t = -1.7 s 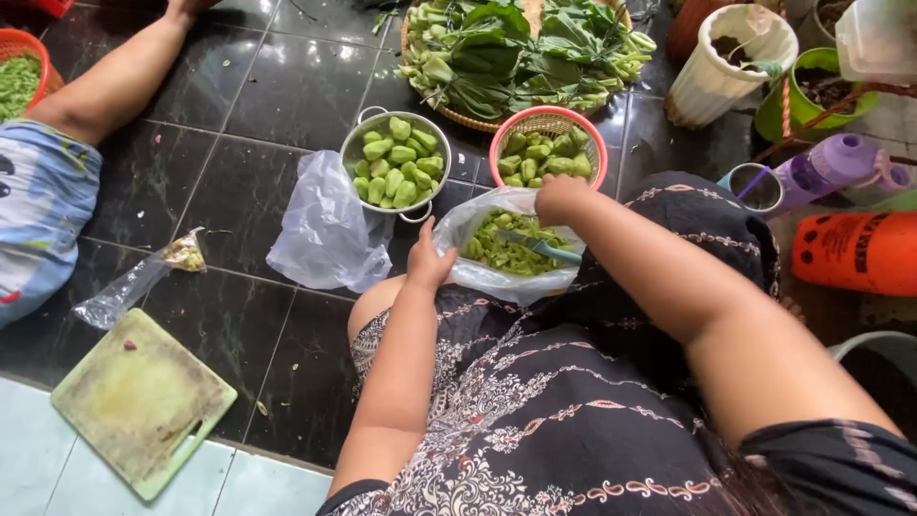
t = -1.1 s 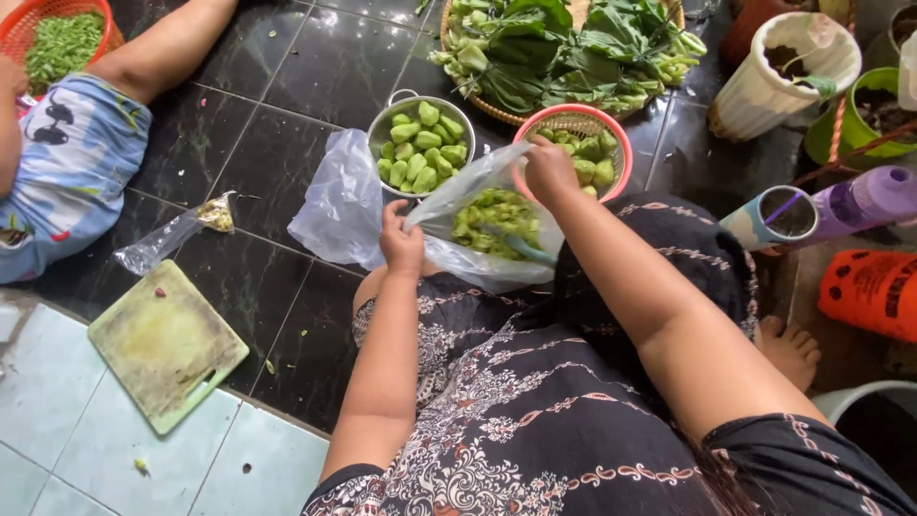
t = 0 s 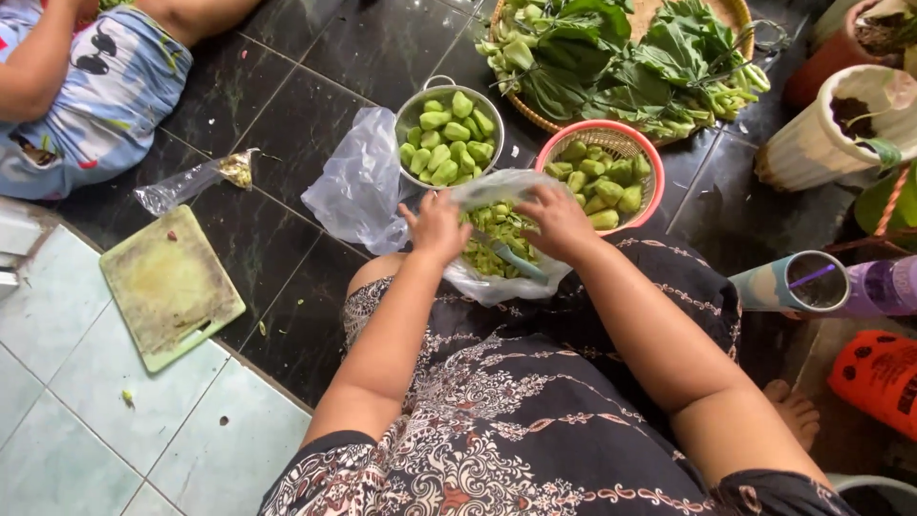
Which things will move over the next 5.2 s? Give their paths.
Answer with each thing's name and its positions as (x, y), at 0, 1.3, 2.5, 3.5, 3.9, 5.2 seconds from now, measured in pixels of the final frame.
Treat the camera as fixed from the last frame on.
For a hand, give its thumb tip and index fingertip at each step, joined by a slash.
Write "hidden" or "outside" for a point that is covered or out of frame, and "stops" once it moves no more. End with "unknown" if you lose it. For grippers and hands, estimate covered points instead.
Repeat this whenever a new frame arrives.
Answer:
knife with light blue handle: (507, 255) (507, 257) (499, 251) (521, 212) (523, 213) (481, 259)
small green chayote: hidden hidden (466, 250) (375, 253) (371, 254) (471, 238)
left hand: (467, 228)/(458, 215) (498, 278)/(498, 243) (459, 254)/(465, 226) (368, 237)/(386, 233) (377, 260)/(375, 259) (463, 235)/(464, 224)
right hand: (521, 234)/(515, 210) (608, 175)/(611, 172) (513, 251)/(510, 239) (524, 239)/(519, 223) (526, 239)/(522, 223) (501, 274)/(484, 241)

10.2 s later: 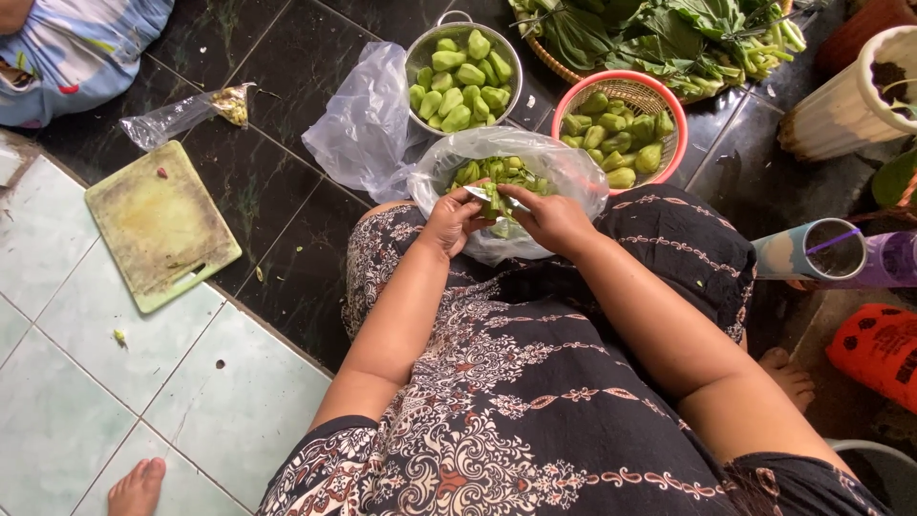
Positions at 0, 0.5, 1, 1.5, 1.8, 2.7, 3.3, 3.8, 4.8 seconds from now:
knife with light blue handle: (503, 199) (501, 199) (500, 199) (539, 204) (541, 228) (549, 240) (549, 240) hidden hidden
right hand: (516, 212)/(503, 186) (513, 214)/(502, 186) (513, 213)/(501, 188) (537, 214)/(529, 183) (554, 198)/(561, 195) (579, 507)/outside (567, 389)/(551, 392) (536, 219)/(538, 195) (540, 209)/(514, 171)

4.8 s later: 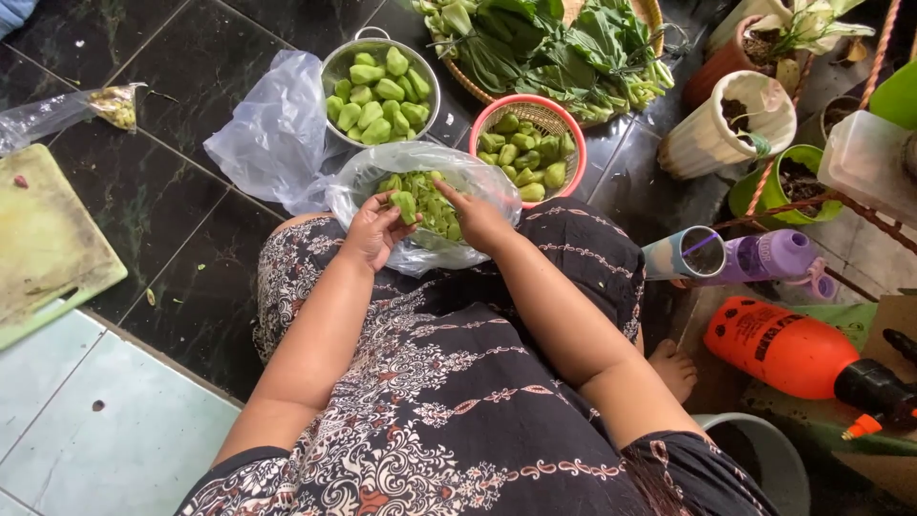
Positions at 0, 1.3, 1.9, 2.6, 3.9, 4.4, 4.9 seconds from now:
knife with light blue handle: hidden (426, 191) (411, 219) (413, 220) (414, 213) stops
right hand: (460, 215)/(435, 179) (443, 213)/(439, 176) (425, 234)/(411, 206) (427, 233)/(412, 206) (430, 230)/(416, 200) stops

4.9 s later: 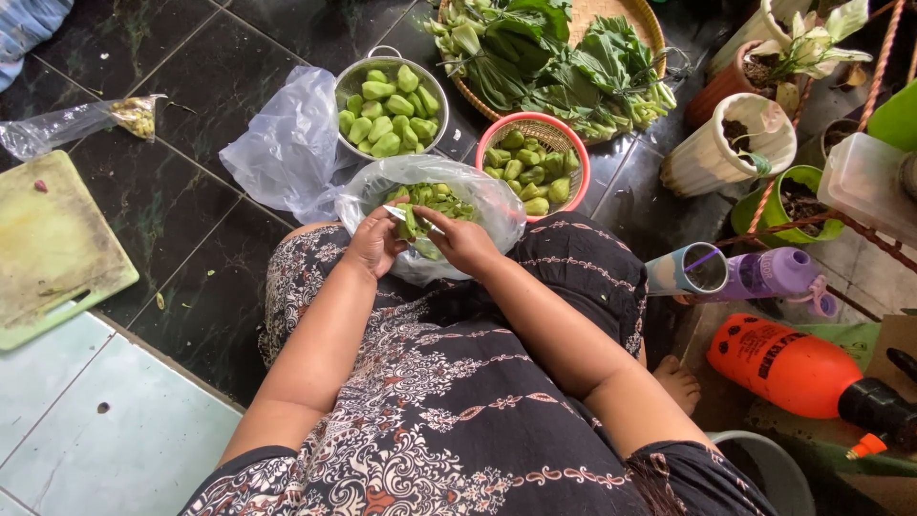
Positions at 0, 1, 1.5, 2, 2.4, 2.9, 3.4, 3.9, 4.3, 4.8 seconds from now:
knife with light blue handle: (417, 219) (417, 225) (422, 221) (450, 205) (436, 206) (413, 223) (410, 226) stops
small green chayote: (405, 219) (402, 225) (403, 226) (398, 219) (390, 208) (389, 204) (395, 206) stops
left hand: (397, 224)/(404, 197) (394, 223)/(404, 193) (393, 223)/(403, 193) (392, 214)/(399, 195) (371, 199)/(397, 200) (378, 197)/(381, 202) (384, 199)/(386, 204) (386, 201)/(387, 205) (388, 202)/(386, 207) (393, 208)/(392, 211)
right hand: (433, 235)/(417, 206) (430, 239)/(414, 213) (429, 232)/(417, 210) (447, 216)/(438, 184) (446, 220)/(440, 202) (428, 236)/(417, 210) (426, 236)/(408, 211) stops

